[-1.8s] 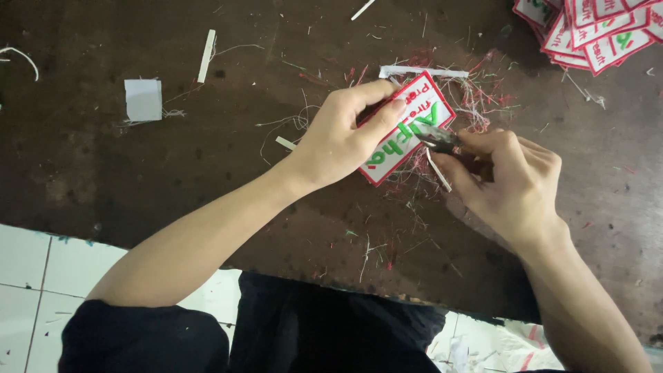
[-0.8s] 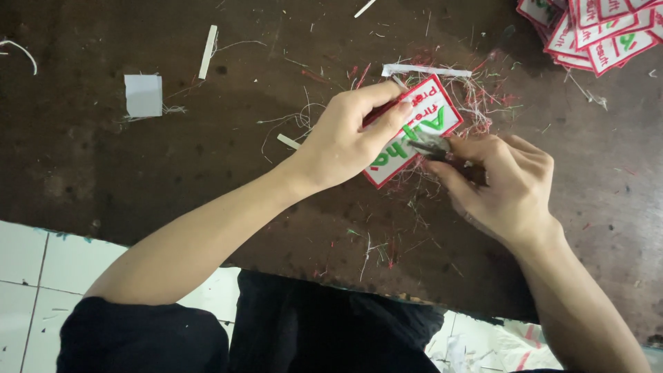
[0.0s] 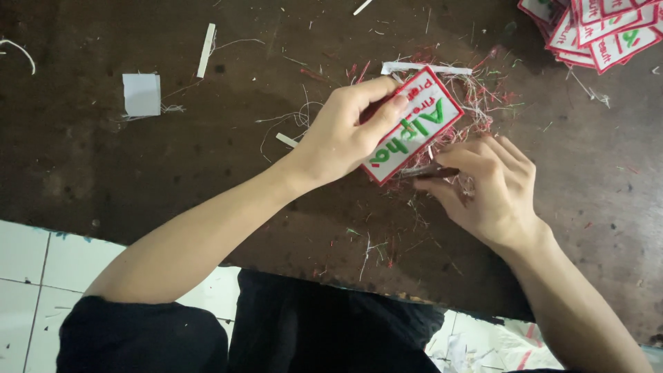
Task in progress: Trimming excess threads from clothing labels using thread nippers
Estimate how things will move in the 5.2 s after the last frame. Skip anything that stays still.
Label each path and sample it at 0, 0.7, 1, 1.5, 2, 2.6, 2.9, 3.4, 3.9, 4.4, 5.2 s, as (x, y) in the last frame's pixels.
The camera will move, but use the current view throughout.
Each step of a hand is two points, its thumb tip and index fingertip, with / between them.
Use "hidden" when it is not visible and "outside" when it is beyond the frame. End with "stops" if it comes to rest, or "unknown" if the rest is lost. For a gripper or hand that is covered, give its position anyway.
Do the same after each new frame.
red-bordered Alpha clothing label: (408, 125) (420, 123) (409, 98) (413, 106) (421, 111) (431, 117) (425, 109) (418, 111) (417, 116) (419, 121) (415, 147)
metal thread nippers: (439, 172) (453, 187) (477, 125) (459, 141) (471, 152) (478, 153) (468, 134) (475, 124) (472, 125) (477, 129) (468, 133)
left hand: (408, 101)/(409, 122) (410, 104)/(415, 111) (391, 81)/(401, 82) (397, 90)/(402, 94) (398, 101)/(405, 106) (391, 82)/(418, 83) (407, 105)/(426, 95) (407, 107)/(427, 91) (405, 109)/(428, 97) (406, 112)/(428, 98) (410, 129)/(436, 131)
right hand: (414, 179)/(449, 157) (434, 155)/(444, 151) (446, 135)/(480, 110) (431, 145)/(452, 130) (432, 156)/(444, 138) (444, 146)/(473, 167) (444, 138)/(460, 125) (450, 135)/(478, 116) (452, 133)/(473, 110) (457, 133)/(469, 124) (446, 140)/(461, 131)

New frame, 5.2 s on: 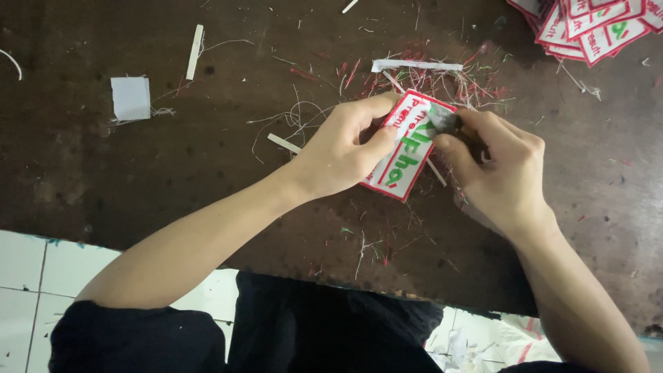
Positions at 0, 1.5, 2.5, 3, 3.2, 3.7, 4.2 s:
red-bordered Alpha clothing label: (406, 145) (396, 77) (393, 65) (401, 73) (397, 71) stops
metal thread nippers: (460, 130) (438, 136) (440, 142) (438, 142) (443, 146) (435, 150) (436, 147)
left hand: (400, 127)/(426, 128) (387, 101)/(405, 89) (387, 94)/(403, 86) (394, 104)/(409, 101) (391, 104)/(407, 99) (387, 96)/(401, 89) (387, 97)/(401, 95)
right hand: (438, 137)/(452, 127) (420, 149)/(444, 131) (425, 150)/(441, 136) (423, 149)/(442, 145) (427, 147)/(441, 142) (416, 160)/(441, 151) (421, 154)/(445, 154)

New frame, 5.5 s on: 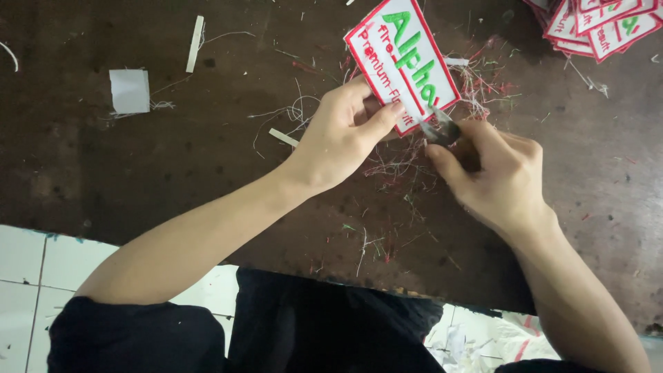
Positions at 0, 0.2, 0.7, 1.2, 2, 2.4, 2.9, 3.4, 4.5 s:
red-bordered Alpha clothing label: (402, 65) (405, 68) (430, 95) (428, 137) (426, 106) (430, 110) (431, 113) (429, 118) (410, 171)
metal thread nippers: (451, 135) (452, 139) (488, 142) (490, 136) (450, 129) (454, 130) (455, 131) (445, 137) (472, 157)
left hand: (405, 107)/(415, 98) (407, 109)/(417, 102) (409, 137)/(434, 112) (393, 94)/(411, 140) (403, 106)/(413, 109) (406, 116)/(415, 117) (404, 110)/(415, 126) (409, 118)/(415, 131) (421, 159)/(442, 144)
right hand: (432, 145)/(454, 138) (433, 137)/(462, 157) (502, 135)/(471, 147) (450, 135)/(453, 134) (431, 142)/(465, 115) (435, 141)/(471, 123) (444, 139)/(464, 127) (433, 141)/(451, 133) (460, 142)/(461, 149)

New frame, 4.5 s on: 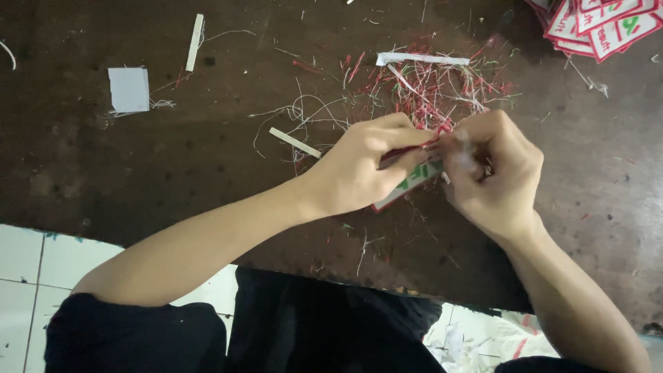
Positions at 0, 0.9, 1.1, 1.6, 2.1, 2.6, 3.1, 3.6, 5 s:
red-bordered Alpha clothing label: (409, 171) (405, 146) (405, 144) (405, 142) (407, 127) (415, 125) (422, 121) (418, 132) (415, 128)
metal thread nippers: (471, 157) (463, 137) (461, 133) (468, 128) (456, 134) (456, 136) (462, 133) (456, 142) (456, 143)
left hand: (421, 160)/(442, 145) (415, 131)/(433, 118) (413, 124)/(431, 115) (409, 120)/(429, 114) (402, 111)/(412, 99) (410, 119)/(417, 103) (411, 113)/(417, 112) (413, 126)/(406, 138) (404, 124)/(388, 137)
right hand: (460, 143)/(461, 150) (446, 140)/(468, 128) (443, 147)/(473, 124) (446, 142)/(485, 120) (432, 149)/(472, 125) (431, 154)/(470, 123) (451, 142)/(475, 126) (436, 154)/(474, 136) (437, 150)/(471, 139)

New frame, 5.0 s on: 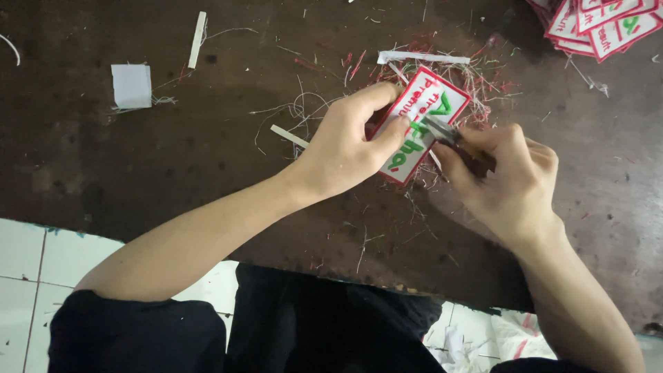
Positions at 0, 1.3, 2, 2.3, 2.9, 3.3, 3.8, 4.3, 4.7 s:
red-bordered Alpha clothing label: (416, 124) (415, 123) (414, 129) (411, 142) (411, 161) (417, 163) (413, 177) (413, 155) (412, 157)
metal thread nippers: (458, 141) (460, 132) (464, 131) (465, 131) (495, 126) (522, 130) (449, 168) (457, 138) (459, 138)
left hand: (406, 121)/(390, 133) (405, 115)/(414, 117) (409, 117)/(423, 111) (411, 133)/(424, 126) (412, 147)/(439, 138) (418, 147)/(439, 145) (426, 166)/(436, 164) (415, 135)/(420, 149) (417, 139)/(430, 150)
right hand: (438, 148)/(473, 137) (440, 140)/(472, 129) (448, 144)/(480, 129) (444, 141)/(482, 130) (471, 128)/(501, 108) (497, 113)/(508, 100) (443, 172)/(453, 144) (433, 147)/(470, 124) (439, 147)/(473, 132)

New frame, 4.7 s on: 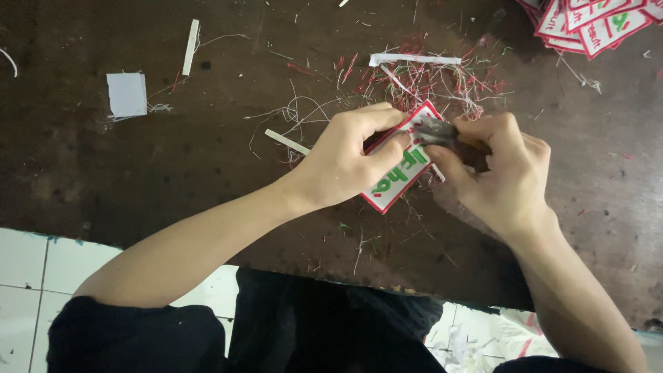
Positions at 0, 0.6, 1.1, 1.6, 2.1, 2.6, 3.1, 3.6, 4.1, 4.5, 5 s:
red-bordered Alpha clothing label: (404, 157) (407, 146) (418, 154) (414, 142) (411, 145) (403, 151) (404, 145) (405, 150) (402, 160) (401, 149) (398, 148)
metal thread nippers: (452, 138) (465, 126) (482, 132) (452, 130) (449, 135) (451, 133) (455, 132) (454, 130) (454, 138) (458, 130) (449, 138)
left hand: (408, 139)/(422, 150) (405, 129)/(413, 144) (406, 138)/(420, 146) (400, 113)/(402, 130) (400, 115)/(402, 130) (407, 120)/(404, 139) (409, 124)/(418, 126) (410, 130)/(422, 132) (410, 134)/(422, 131) (411, 128)/(415, 124) (405, 122)/(409, 130)
right hand: (432, 146)/(465, 131) (448, 133)/(474, 124) (457, 119)/(469, 123) (432, 133)/(463, 122) (427, 135)/(459, 128) (439, 143)/(456, 116) (435, 130)/(470, 121) (435, 138)/(469, 119) (461, 137)/(449, 129) (443, 135)/(472, 113) (433, 137)/(452, 134)

